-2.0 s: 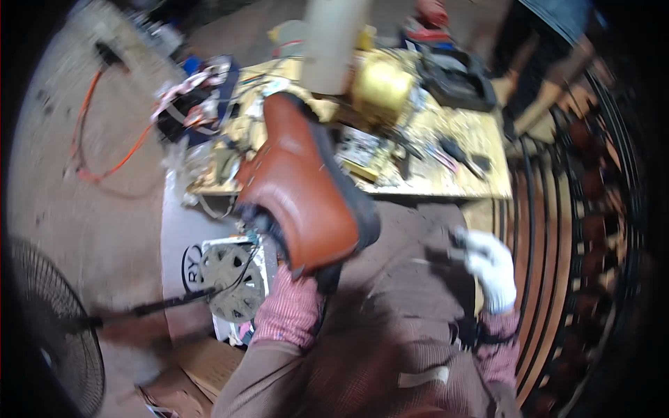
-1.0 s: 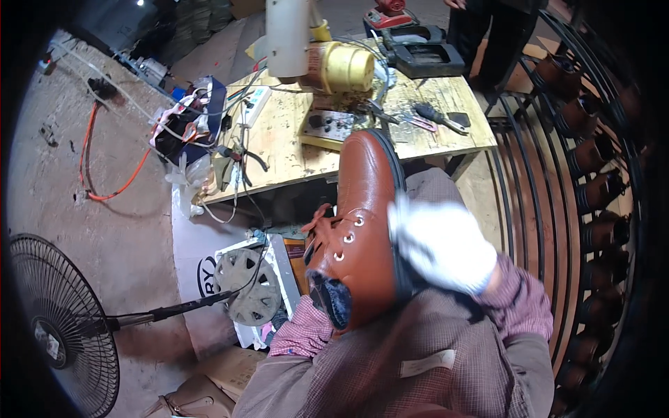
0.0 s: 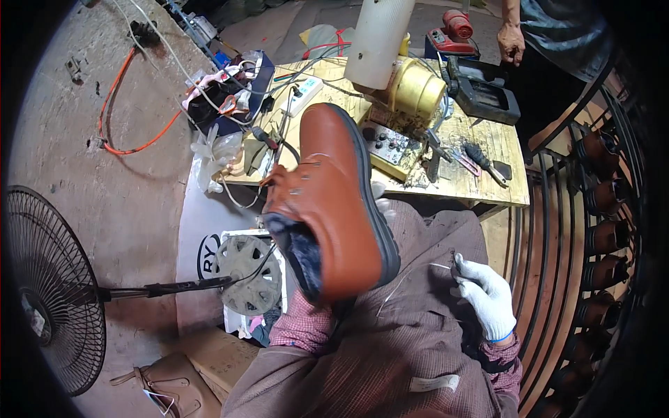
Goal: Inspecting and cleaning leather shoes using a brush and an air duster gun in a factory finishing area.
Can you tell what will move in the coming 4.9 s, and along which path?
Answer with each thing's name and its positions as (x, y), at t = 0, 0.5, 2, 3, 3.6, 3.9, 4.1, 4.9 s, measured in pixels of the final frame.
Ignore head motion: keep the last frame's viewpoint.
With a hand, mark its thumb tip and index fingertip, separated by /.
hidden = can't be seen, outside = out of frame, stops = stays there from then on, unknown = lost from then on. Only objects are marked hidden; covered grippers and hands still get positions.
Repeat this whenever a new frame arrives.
brown leather shoe: hidden hidden hidden hidden (415, 241) (446, 214) hidden (521, 260)

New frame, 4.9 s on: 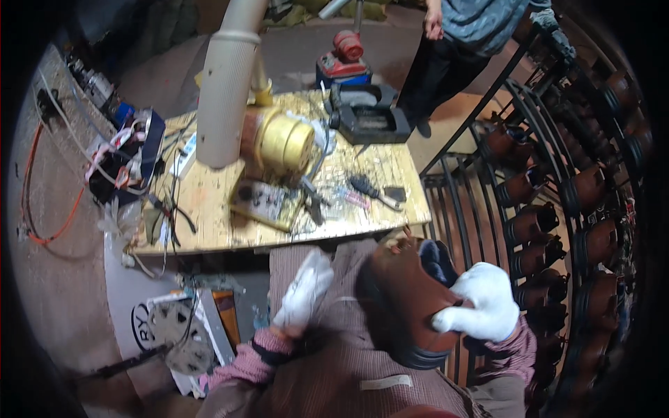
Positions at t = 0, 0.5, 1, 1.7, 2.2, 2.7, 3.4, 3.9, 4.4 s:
brown leather shoe: (410, 298) (280, 266) (242, 210) (252, 221) (197, 160) (202, 201) (206, 218) (239, 244) (211, 219)
left hand: (303, 270)/(311, 256) (245, 270)/(273, 254) (207, 238)/(235, 216) (208, 220)/(231, 206) (178, 153)/(153, 173) (189, 214)/(166, 219) (165, 223)/(176, 206) (203, 240)/(234, 219) (174, 230)/(194, 205)
right hand: (431, 321)/(463, 305) (332, 364)/(313, 343) (389, 309)/(392, 280) (389, 294)/(392, 265) (376, 290)/(372, 259) (263, 276)/(260, 268) (363, 313)/(366, 303) (362, 318)/(364, 308) (366, 310)/(367, 299)

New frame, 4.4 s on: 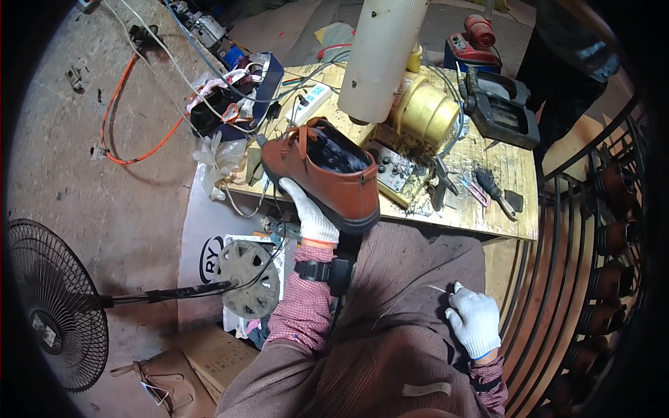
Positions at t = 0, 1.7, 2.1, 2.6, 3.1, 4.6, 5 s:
brown leather shoe: (324, 176) (435, 262) (451, 275) (603, 212) hidden hidden hidden
left hand: (281, 178)/(308, 158) (399, 260)/(429, 243) (423, 288)/(445, 259) (467, 342)/(525, 237) (396, 257)/(402, 248) (427, 264)/(442, 248) (448, 281)/(465, 261)
right hand: (447, 314)/(453, 303) (425, 348)/(431, 337) (424, 351)/(432, 338) (539, 399)/(564, 378) unknown

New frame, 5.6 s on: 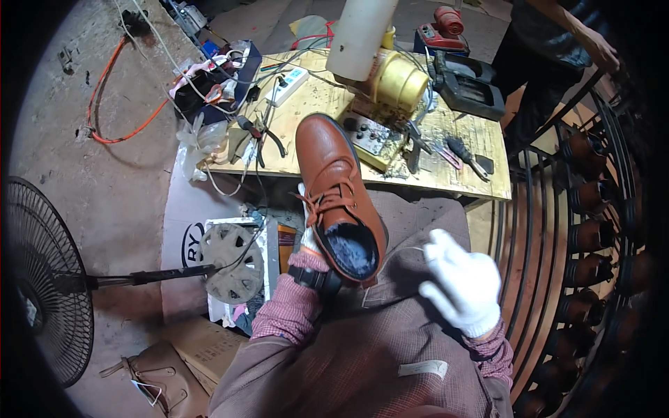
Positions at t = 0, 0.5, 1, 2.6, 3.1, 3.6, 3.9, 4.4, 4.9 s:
brown leather shoe: (340, 199) (345, 156) (307, 229) (484, 226) (443, 227) (415, 230) (360, 179) (301, 109) (310, 114)
left hand: (312, 201)/(340, 195) (301, 177)/(317, 163) (276, 245)/(296, 237) (437, 179)/(482, 207) (406, 201)/(444, 207) (354, 205)/(412, 200) (309, 167)/(342, 159) (288, 95)/(256, 109) (285, 92)/(258, 111)
right hand: (426, 288)/(429, 250) (490, 273)/(532, 234) (522, 146)/(527, 120) (453, 387)/(449, 370) (433, 337)/(438, 312) (428, 333)/(425, 299) (445, 280)/(461, 240) (448, 271)/(455, 236) (405, 197)/(390, 169)

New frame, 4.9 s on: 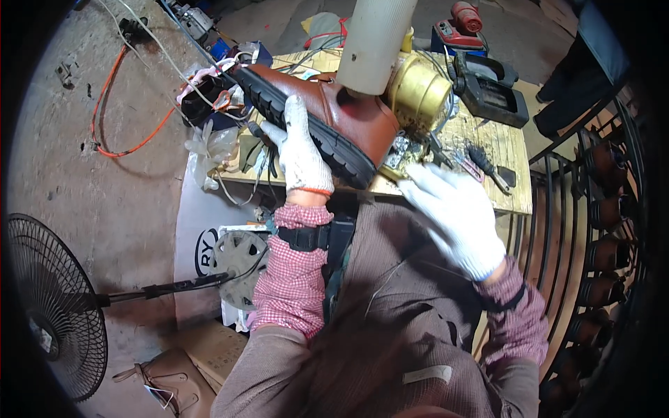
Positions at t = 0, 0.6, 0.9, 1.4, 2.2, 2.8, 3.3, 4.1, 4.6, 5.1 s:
brown leather shoe: (322, 120) (313, 145) (331, 184) (481, 299) hidden hidden hidden hidden hidden hidden
brown leather shoe: hidden hidden hidden hidden hidden hidden (341, 213) (353, 199) (336, 137) (317, 102)
left hand: (291, 103)/(265, 121) (265, 138)/(267, 144) (272, 187)/(302, 163) (379, 246)/(417, 226) (397, 217)/(418, 195) (430, 231)/(449, 216) (323, 224)/(346, 215) (299, 194)/(345, 176) (312, 135)/(284, 136) (303, 82)/(263, 106)
right hand: (422, 218)/(407, 189) (449, 284)/(448, 278) (463, 290)/(475, 251) (479, 353)/(495, 330) unknown

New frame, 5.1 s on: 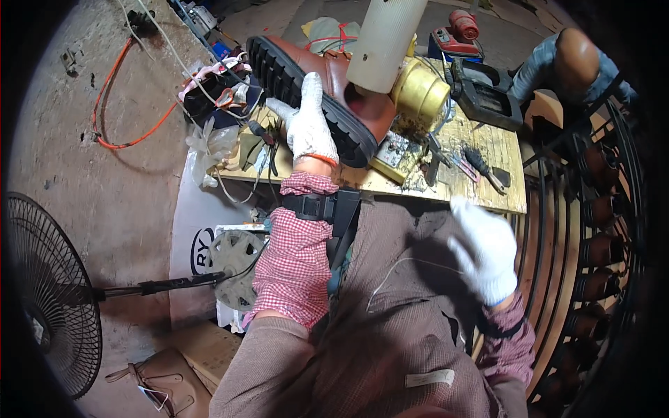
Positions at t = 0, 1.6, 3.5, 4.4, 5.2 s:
brown leather shoe: (324, 99) (352, 251) hidden hidden hidden
brown leather shoe: hidden hidden (457, 220) (349, 172) (348, 121)
left hand: (312, 79)/(269, 102) (333, 243)/(330, 214) (390, 202)/(433, 196) (320, 182)/(362, 174) (330, 121)/(290, 119)
right hand: (455, 241)/(456, 205) (397, 321)/(395, 265) (478, 326)/(482, 303) (458, 296)/(465, 266) (468, 277)/(477, 253)

